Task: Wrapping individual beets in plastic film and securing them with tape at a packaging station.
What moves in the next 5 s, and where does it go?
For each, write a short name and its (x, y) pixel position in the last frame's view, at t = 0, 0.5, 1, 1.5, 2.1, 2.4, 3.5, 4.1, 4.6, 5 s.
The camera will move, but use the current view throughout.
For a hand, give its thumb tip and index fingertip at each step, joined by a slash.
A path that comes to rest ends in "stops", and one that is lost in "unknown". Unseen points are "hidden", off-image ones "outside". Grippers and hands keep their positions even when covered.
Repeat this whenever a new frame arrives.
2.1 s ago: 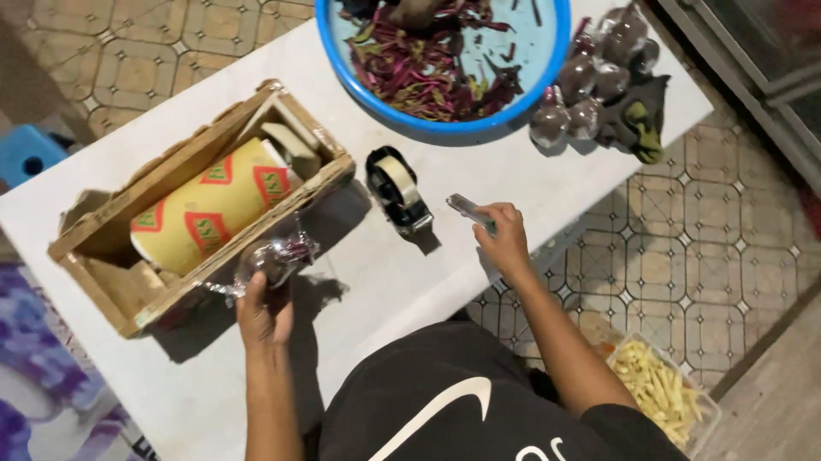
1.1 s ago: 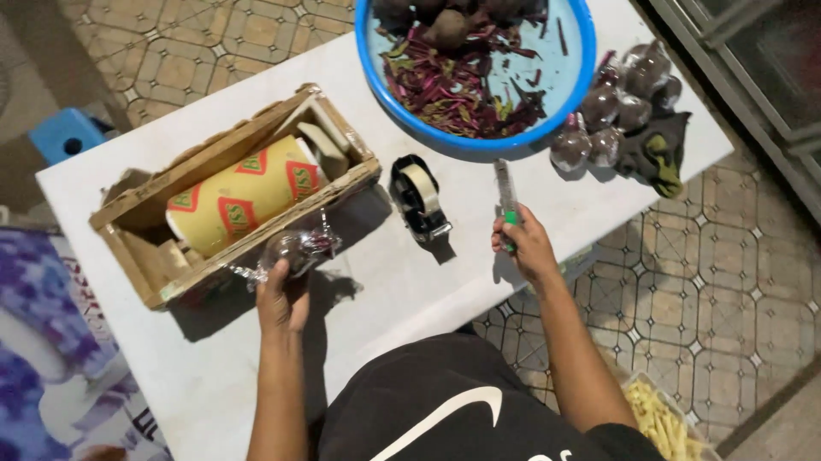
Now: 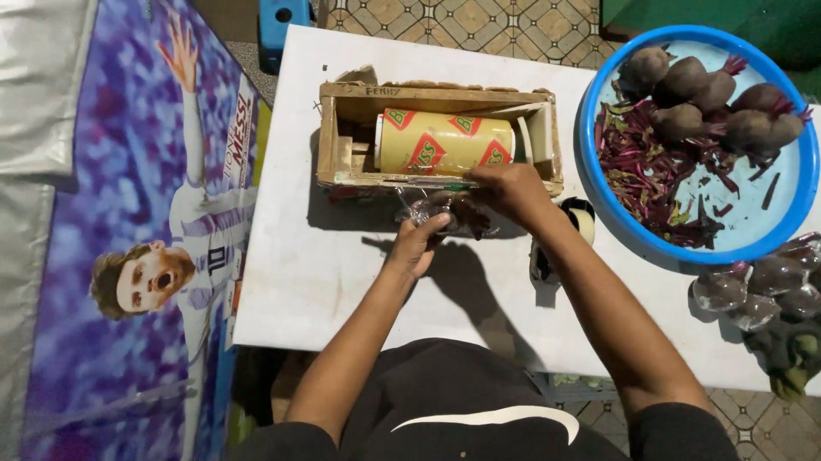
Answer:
beet in plastic film: (446, 214) (451, 209) (449, 213) (432, 244) (457, 267) (463, 268) (507, 273) (529, 266) (531, 280) (530, 282)
green and silver utility knife: (464, 178) (490, 175) (536, 193) (583, 203) (601, 241) (612, 273) (601, 303) stops
left hand: (456, 216)/(446, 203) (456, 220)/(444, 206) (456, 219)/(445, 205) (435, 255)/(425, 230) (464, 284)/(453, 245) (467, 283)/(459, 246) (510, 292)/(487, 249) (529, 291)/(490, 251) (498, 272)/(495, 284) (488, 268)/(493, 284)
right hand: (470, 195)/(466, 180) (499, 191)/(503, 184) (571, 207)/(579, 202) (606, 217)/(623, 216) (612, 249)/(609, 276) (619, 289)/(605, 306) (512, 288)/(489, 269) (534, 279)/(511, 280) (526, 296)/(518, 271) (515, 308)/(525, 267)

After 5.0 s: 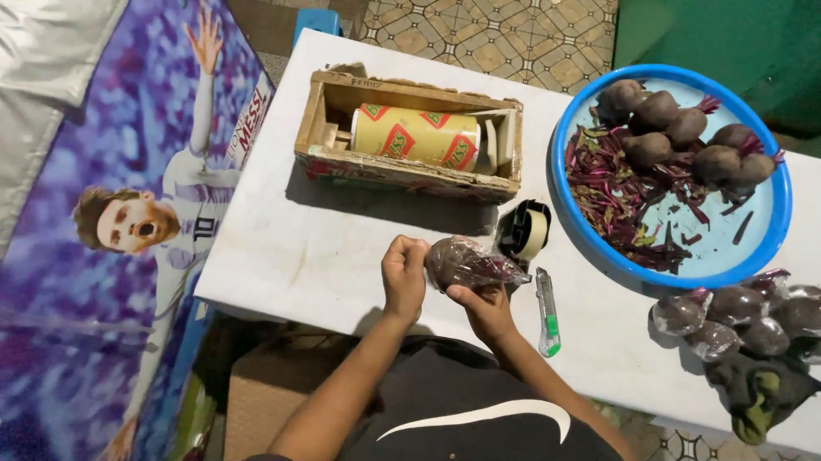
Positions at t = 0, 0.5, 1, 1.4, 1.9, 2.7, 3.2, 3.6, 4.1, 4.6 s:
beet in plastic film: (462, 264) (482, 264) (470, 283) (472, 289) (470, 287) (469, 300) (476, 296) (493, 284) (482, 286) (475, 270)
left hand: (421, 242)/(423, 258) (456, 235)/(448, 202) (478, 233)/(480, 235) (484, 264)/(474, 262) (459, 212)/(457, 221) (473, 266)/(482, 266) (466, 215)/(473, 216) (464, 241)/(490, 227) (464, 216)/(467, 219) (473, 197)/(482, 196)
right hand: (447, 289)/(464, 254) (458, 282)/(474, 250) (451, 311)/(459, 266) (449, 312)/(464, 270) (451, 317)/(462, 275) (458, 332)/(466, 298) (464, 327)/(465, 290) (499, 299)/(474, 245) (483, 306)/(467, 257) (517, 263)/(480, 244)

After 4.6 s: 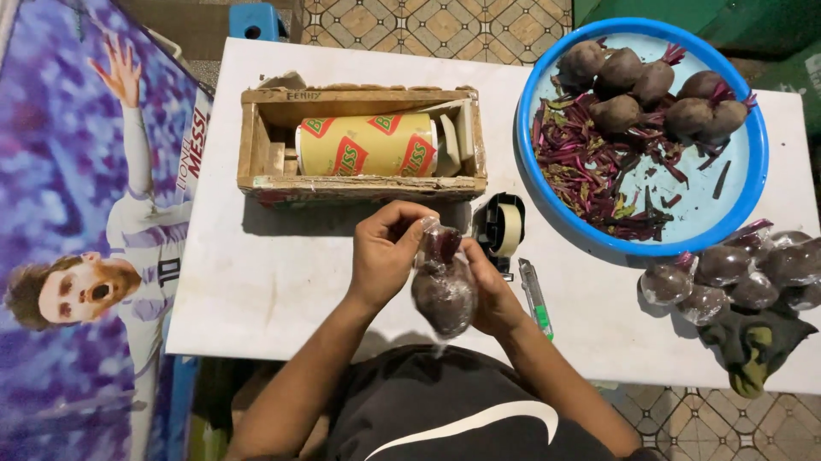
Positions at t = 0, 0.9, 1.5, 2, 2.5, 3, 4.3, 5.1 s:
beet in plastic film: (444, 292) (469, 295) (427, 260) (453, 289) (453, 287) (442, 255) (441, 254) (527, 172)
left hand: (427, 216)/(437, 214) (461, 228)/(460, 223) (448, 225)/(448, 216) (460, 245)/(462, 239) (452, 249)/(455, 246) (431, 230)/(433, 224) (451, 259)/(451, 227) (534, 185)/(514, 151)
right hand: (487, 275)/(448, 256) (497, 266)/(445, 251) (485, 244)/(476, 233) (499, 308)/(454, 251) (462, 316)/(420, 251) (414, 282)/(437, 224) (424, 273)/(445, 227) (494, 278)/(518, 262)

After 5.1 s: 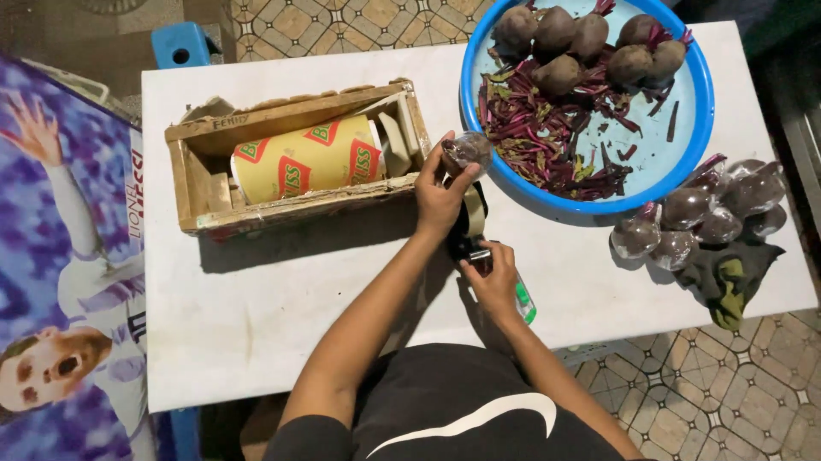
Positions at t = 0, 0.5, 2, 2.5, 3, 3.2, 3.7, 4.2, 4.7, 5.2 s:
beet in plastic film: (467, 154) (483, 140) (484, 137) (471, 196) (448, 215) (440, 220) (442, 232) (440, 240) (426, 243) (426, 245)
left hand: (476, 166)/(450, 134) (496, 153)/(469, 118) (494, 149)/(471, 117) (479, 212)/(465, 176) (469, 237)/(449, 193) (462, 241)/(444, 196) (456, 255)/(445, 209) (451, 266)/(443, 214) (437, 265)/(422, 218) (438, 269)/(420, 219)
right hand: (463, 263)/(482, 243) (485, 232)/(481, 230) (487, 257)/(482, 265) (497, 269)/(488, 248) (459, 234)/(464, 214) (455, 227)/(464, 212) (448, 236)/(466, 210) (446, 246)/(471, 224) (449, 249)/(448, 233) (416, 241)/(446, 226)

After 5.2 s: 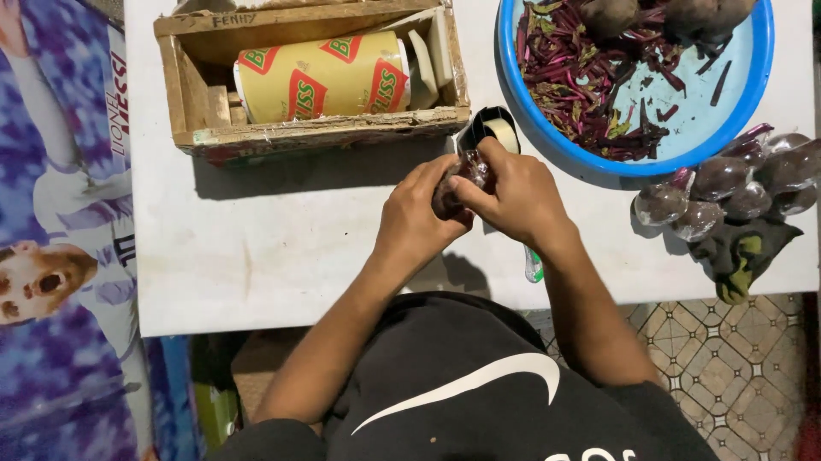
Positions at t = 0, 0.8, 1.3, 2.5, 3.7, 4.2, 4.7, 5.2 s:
beet in plastic film: (459, 188) (470, 203) (472, 235) (461, 229) (449, 231) (453, 221) (451, 233) (450, 234)
left hand: (470, 215)/(457, 158) (484, 225)/(481, 188) (459, 217)/(458, 179) (431, 202)/(428, 178) (433, 202)/(413, 201) (412, 184)/(409, 195) (420, 217)/(455, 198) (408, 190)/(419, 182)
right hand: (450, 182)/(482, 169) (506, 169)/(439, 187) (465, 279)/(463, 197) (448, 264)/(453, 198) (440, 250)/(447, 195) (437, 244)/(457, 187) (433, 255)/(449, 198) (430, 273)/(447, 197)

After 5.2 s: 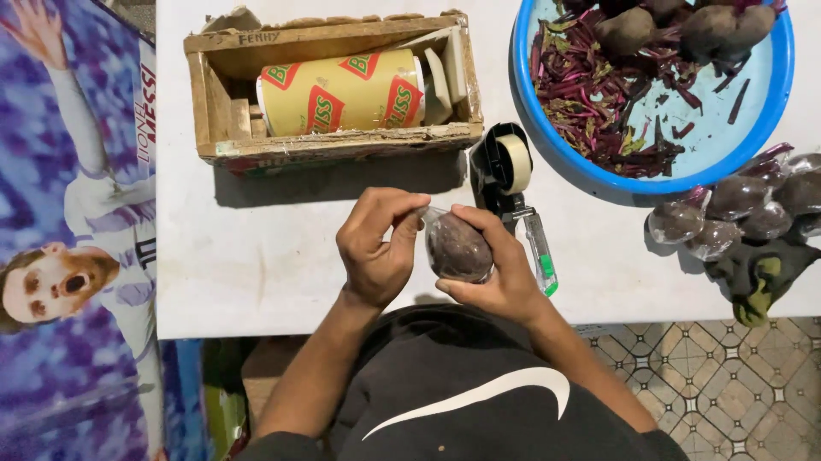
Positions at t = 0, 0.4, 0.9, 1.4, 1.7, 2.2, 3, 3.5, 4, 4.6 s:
beet in plastic film: (458, 247) (468, 258) (461, 268) (461, 270) (446, 254) (437, 266) (455, 289) (443, 228) (450, 275) (441, 264)
left hand: (417, 204)/(428, 196) (430, 223)/(458, 227) (430, 232)/(441, 240) (441, 230)/(449, 219) (429, 225)/(430, 220) (418, 235)/(422, 225) (448, 255)/(468, 252) (418, 217)/(420, 211) (439, 249)/(450, 238) (445, 222)/(452, 216)
right hand: (438, 285)/(456, 211) (452, 288)/(455, 221) (447, 304)/(444, 236) (439, 306)/(448, 238) (429, 290)/(450, 216) (458, 282)/(418, 236) (495, 273)/(438, 261) (426, 265)/(470, 211) (472, 225)/(407, 259) (473, 261)/(427, 224)

